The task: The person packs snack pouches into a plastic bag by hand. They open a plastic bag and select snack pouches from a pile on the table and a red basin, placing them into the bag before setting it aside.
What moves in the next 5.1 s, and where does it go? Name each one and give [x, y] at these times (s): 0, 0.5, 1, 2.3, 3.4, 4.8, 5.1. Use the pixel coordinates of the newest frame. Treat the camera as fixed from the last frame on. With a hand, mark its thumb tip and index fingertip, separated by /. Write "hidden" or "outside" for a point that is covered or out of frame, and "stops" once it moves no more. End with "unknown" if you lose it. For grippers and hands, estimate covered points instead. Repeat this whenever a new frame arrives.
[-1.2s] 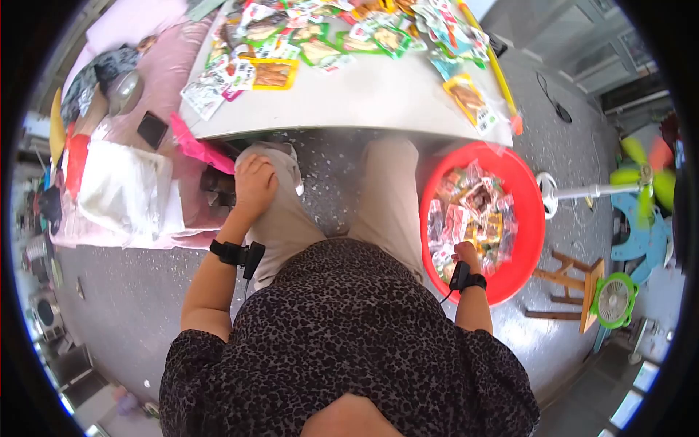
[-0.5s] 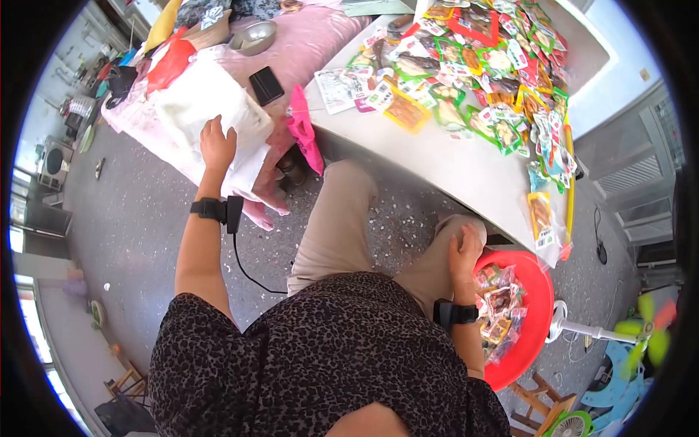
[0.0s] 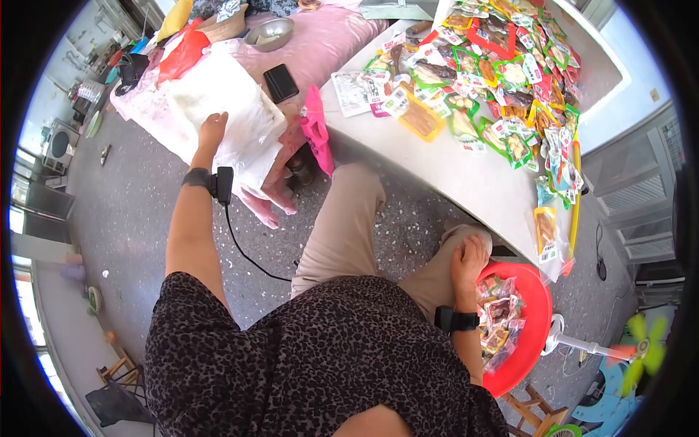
clear plastic bag: hidden [227, 111] [286, 129] [375, 205] [424, 136] [431, 151] [434, 154]
green snack pouch with pale contents: [465, 130] [465, 130] [465, 130] [465, 130] [465, 130] [482, 196] [478, 193]
left hand: [227, 117]/[219, 116] [223, 118]/[221, 120] [311, 137]/[311, 139] [386, 224]/[387, 222] [417, 155]/[413, 154] [453, 171]/[450, 173] [455, 178]/[452, 176]
right hand: [460, 249]/[466, 240] [460, 248]/[464, 240] [452, 236]/[457, 230] [401, 221]/[399, 222] [463, 165]/[466, 158] [503, 212]/[512, 210] [498, 205]/[507, 203]

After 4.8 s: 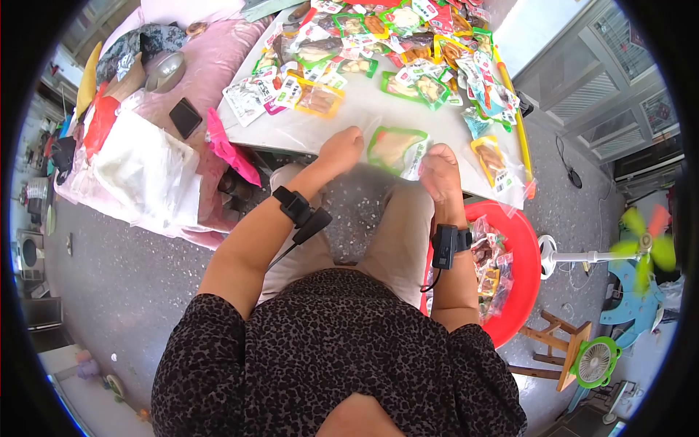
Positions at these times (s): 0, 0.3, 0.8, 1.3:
green snack pouch with pale contents: [398, 151] [395, 150] [360, 134] [326, 116]
left hand: [360, 138]/[358, 141] [363, 143]/[361, 143] [376, 150]/[373, 149] [366, 142]/[363, 143]
right hand: [426, 159]/[434, 153] [420, 154]/[428, 148] [389, 155]/[386, 152] [415, 116]/[415, 112]

